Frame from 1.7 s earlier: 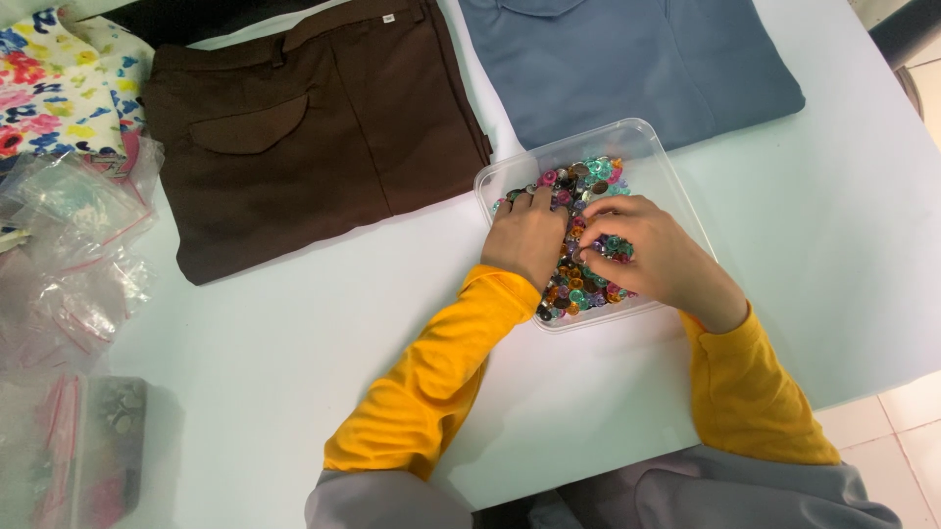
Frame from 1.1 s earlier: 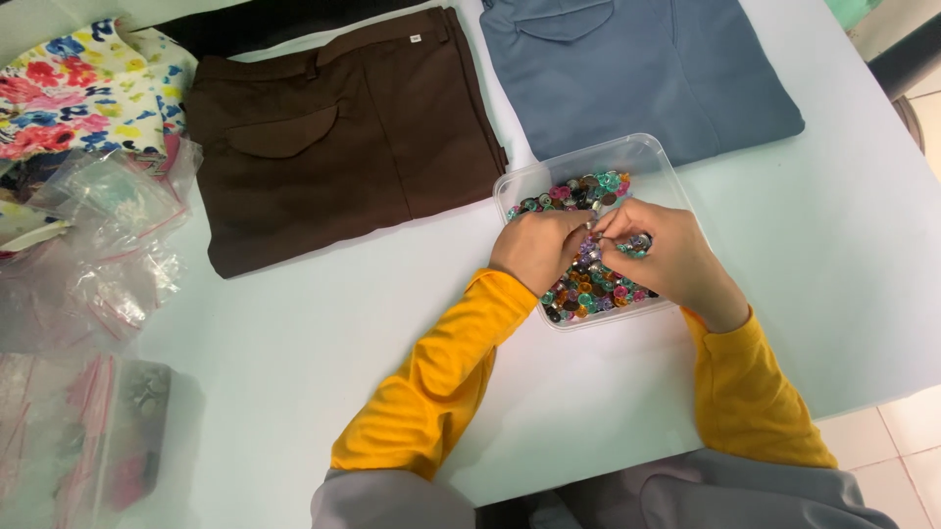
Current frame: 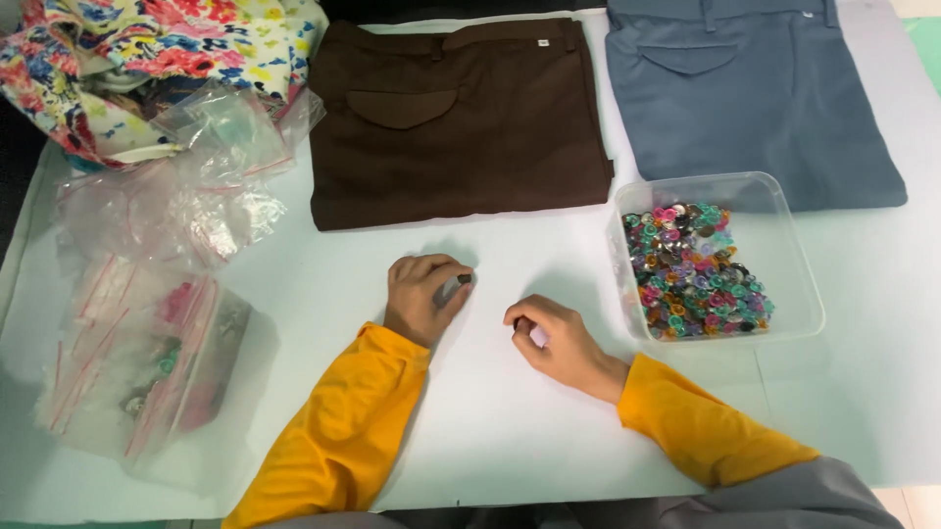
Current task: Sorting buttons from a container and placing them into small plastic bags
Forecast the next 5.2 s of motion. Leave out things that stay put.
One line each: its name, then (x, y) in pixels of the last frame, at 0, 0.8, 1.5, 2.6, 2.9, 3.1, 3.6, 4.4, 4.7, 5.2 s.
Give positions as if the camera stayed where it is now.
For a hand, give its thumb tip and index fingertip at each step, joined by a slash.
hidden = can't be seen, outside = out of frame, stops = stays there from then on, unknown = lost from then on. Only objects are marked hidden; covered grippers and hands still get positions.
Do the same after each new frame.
dark round metal button: (465, 278) (476, 264) stops
dark round metal button: (520, 323) (506, 269) stops
left hand: (464, 286)/(468, 271) (471, 278)/(475, 268) (474, 277)/(473, 269) (587, 319)/(602, 302) (661, 267)/(668, 243) (653, 261)/(667, 210) (672, 237)/(682, 228) (687, 242)/(708, 209) (717, 243)/(710, 216) (707, 263)/(707, 248)
right hand: (519, 321)/(508, 324) (496, 272)/(497, 255) (503, 267)/(503, 261) (620, 309)/(620, 290) (680, 289)/(687, 221) (679, 278)/(682, 225) (728, 258)/(709, 230) (759, 231)/(728, 218) (739, 253)/(722, 228) (723, 256)/(719, 250)

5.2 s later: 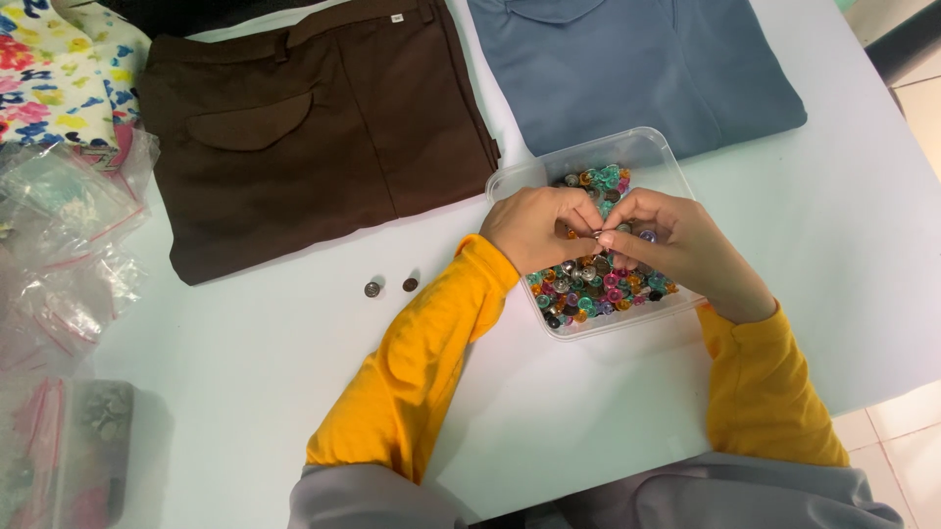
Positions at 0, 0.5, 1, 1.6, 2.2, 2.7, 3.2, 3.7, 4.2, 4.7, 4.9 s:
dark round metal button: (372, 289) (372, 289) (372, 289) (372, 289) (372, 289) (372, 289) (372, 289) (372, 289) (372, 289) (337, 300) (339, 302)
dark round metal button: hidden hidden hidden hidden hidden hidden (552, 216) (390, 338) (308, 323) (305, 306) (303, 306)
dark round metal button: hidden hidden hidden hidden hidden hidden (622, 240) (441, 441) (367, 337) hidden hidden
left hand: (596, 249)/(595, 231) (571, 217)/(583, 194) (572, 265)/(571, 248) (555, 253)/(557, 242) (557, 236)/(563, 231) (569, 221)/(551, 228) (553, 212)/(553, 204) (381, 348)/(392, 319) (314, 333)/(309, 318) (306, 317)/(304, 300) (308, 317)/(305, 300)
right hand: (610, 239)/(606, 231) (582, 267)/(572, 259) (603, 226)/(607, 221) (596, 229)/(600, 226) (595, 230)/(599, 227) (602, 244)/(601, 239) (631, 245)/(632, 237) (448, 449)/(434, 452) (376, 341)/(364, 339) (306, 312)/(293, 317) (302, 320)/(295, 312)

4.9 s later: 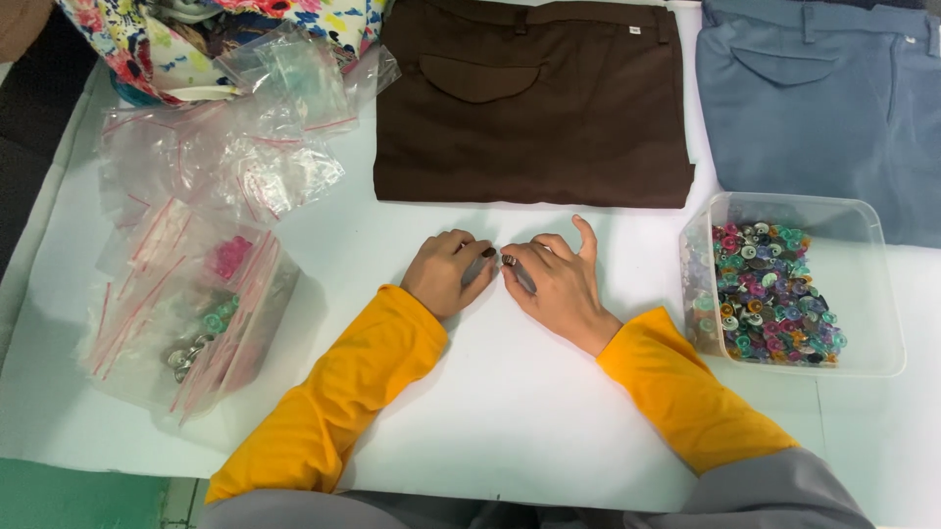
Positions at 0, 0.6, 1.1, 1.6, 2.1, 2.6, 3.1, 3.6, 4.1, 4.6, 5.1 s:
dark round metal button: (488, 251) (461, 246) (462, 255) stops
left hand: (490, 263)/(488, 247) (460, 258)/(460, 248) (465, 266)/(464, 254) (463, 262)/(458, 253) (463, 262)/(459, 254) (464, 262)/(462, 244) (473, 258)/(469, 232) (534, 326)/(532, 318) (533, 325)/(532, 310) (585, 322)/(588, 310) (562, 262)/(578, 270)
right hand: (506, 262)/(505, 252) (493, 260)/(501, 262) (494, 261)/(499, 264) (494, 261)/(498, 263) (494, 262)/(499, 262) (529, 266)/(539, 239) (577, 274)/(591, 259) (577, 262)/(576, 258) (580, 274)/(586, 252) (656, 373)/(662, 345) (784, 323)/(784, 297)

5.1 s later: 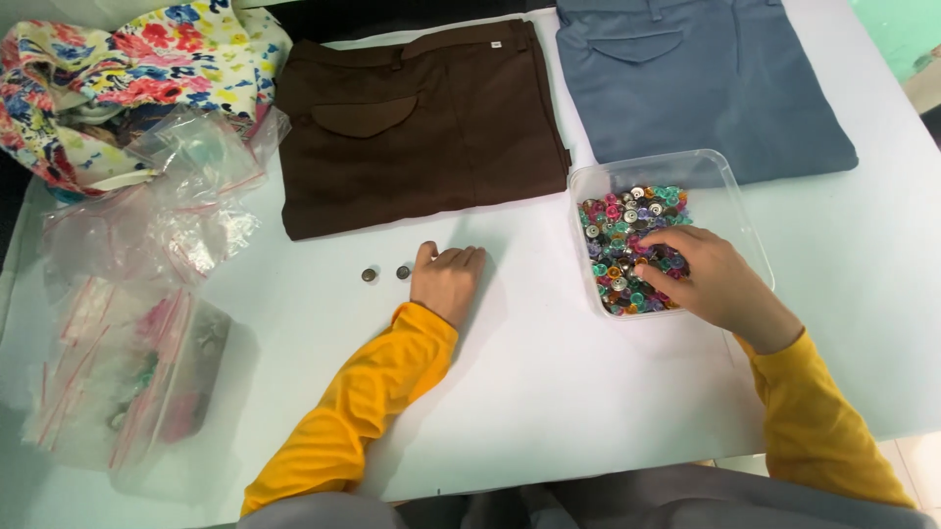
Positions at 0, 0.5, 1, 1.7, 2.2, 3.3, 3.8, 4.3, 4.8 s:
dark round metal button: hidden hidden hidden hidden hidden (686, 220) (672, 224) (548, 341) (476, 298)
left hand: (455, 260)/(470, 264) (475, 262)/(474, 257) (624, 288)/(639, 262) (618, 235)/(610, 243) (622, 247)/(636, 225) (638, 273)/(637, 264) (628, 248)/(648, 234) (456, 314)/(452, 303) (457, 303)/(456, 291)
right hand: (640, 271)/(639, 248) (639, 266)/(637, 242) (631, 274)/(618, 244) (686, 228)/(657, 222) (671, 238)/(670, 221) (683, 235)/(674, 211) (673, 228)/(675, 218) (554, 348)/(544, 343) (482, 302)/(482, 303)

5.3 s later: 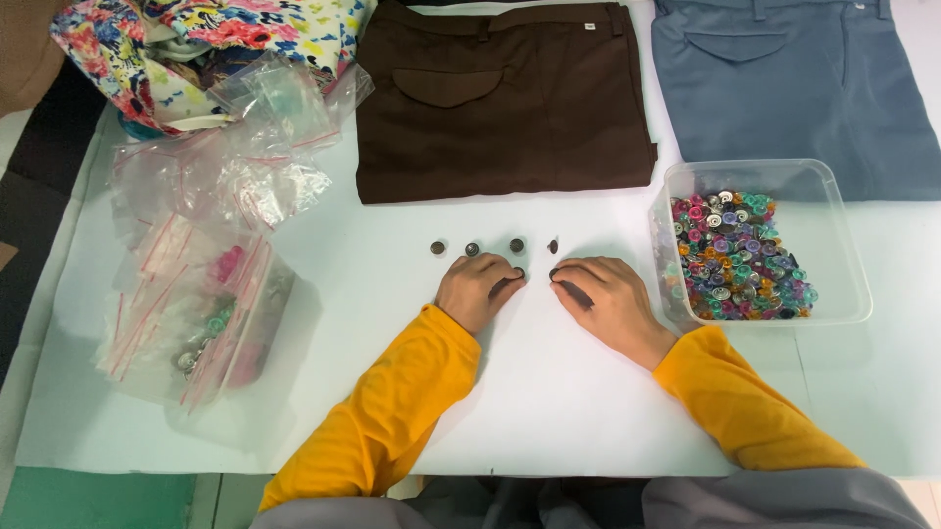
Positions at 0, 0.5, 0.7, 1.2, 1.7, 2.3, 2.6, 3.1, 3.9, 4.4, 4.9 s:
left hand: (521, 282)/(516, 278) (525, 288)/(514, 278) (523, 287)/(514, 275) (520, 289)/(513, 275) (518, 285)/(513, 273) (521, 286)/(515, 271) (521, 283)/(516, 272) (574, 332)/(578, 300) (699, 278)/(716, 241) (739, 221)/(750, 214) (723, 213)/(749, 196)
right hand: (554, 282)/(554, 278) (560, 270)/(562, 260) (551, 253)/(561, 244) (546, 253)/(545, 253) (548, 252)/(550, 247) (557, 275)/(556, 268) (560, 267)/(554, 262) (580, 288)/(571, 276) (732, 279)/(734, 224) (796, 230)/(777, 209) (848, 212)/(793, 191)

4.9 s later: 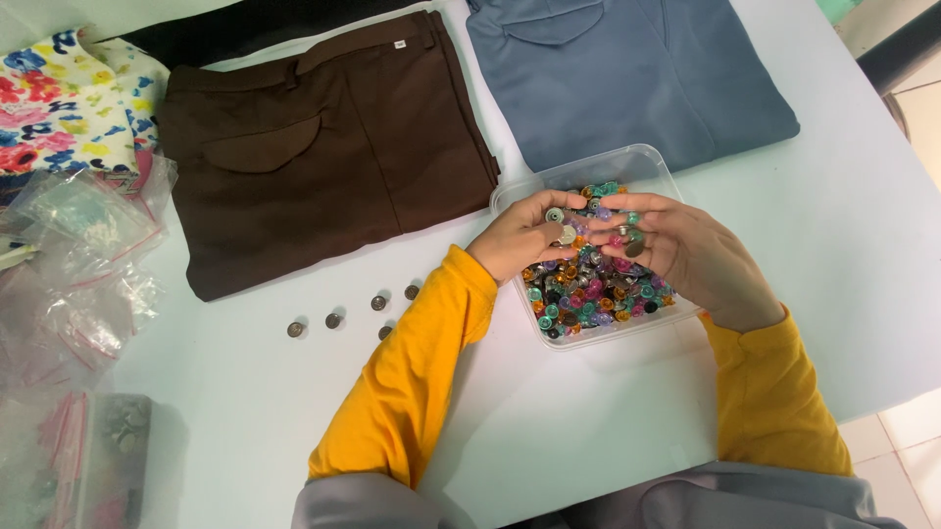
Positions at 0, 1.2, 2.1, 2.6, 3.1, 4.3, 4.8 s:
dark round metal button: hidden hidden hidden hidden (567, 216) (276, 369) (281, 370)
dark round metal button: hidden hidden (594, 243) (597, 237) (592, 231) (288, 395) (296, 372)
left hand: (556, 228)/(581, 201) (582, 315)/(579, 260) (579, 255)/(589, 227) (554, 261)/(557, 255) (558, 221)/(575, 207) (291, 377)/(282, 358) (287, 379)/(282, 368)
right hand: (648, 219)/(600, 202) (596, 300)/(591, 256) (598, 253)/(599, 236) (603, 250)/(599, 237) (593, 243)/(588, 221) (291, 396)/(296, 399) (306, 373)/(304, 379)

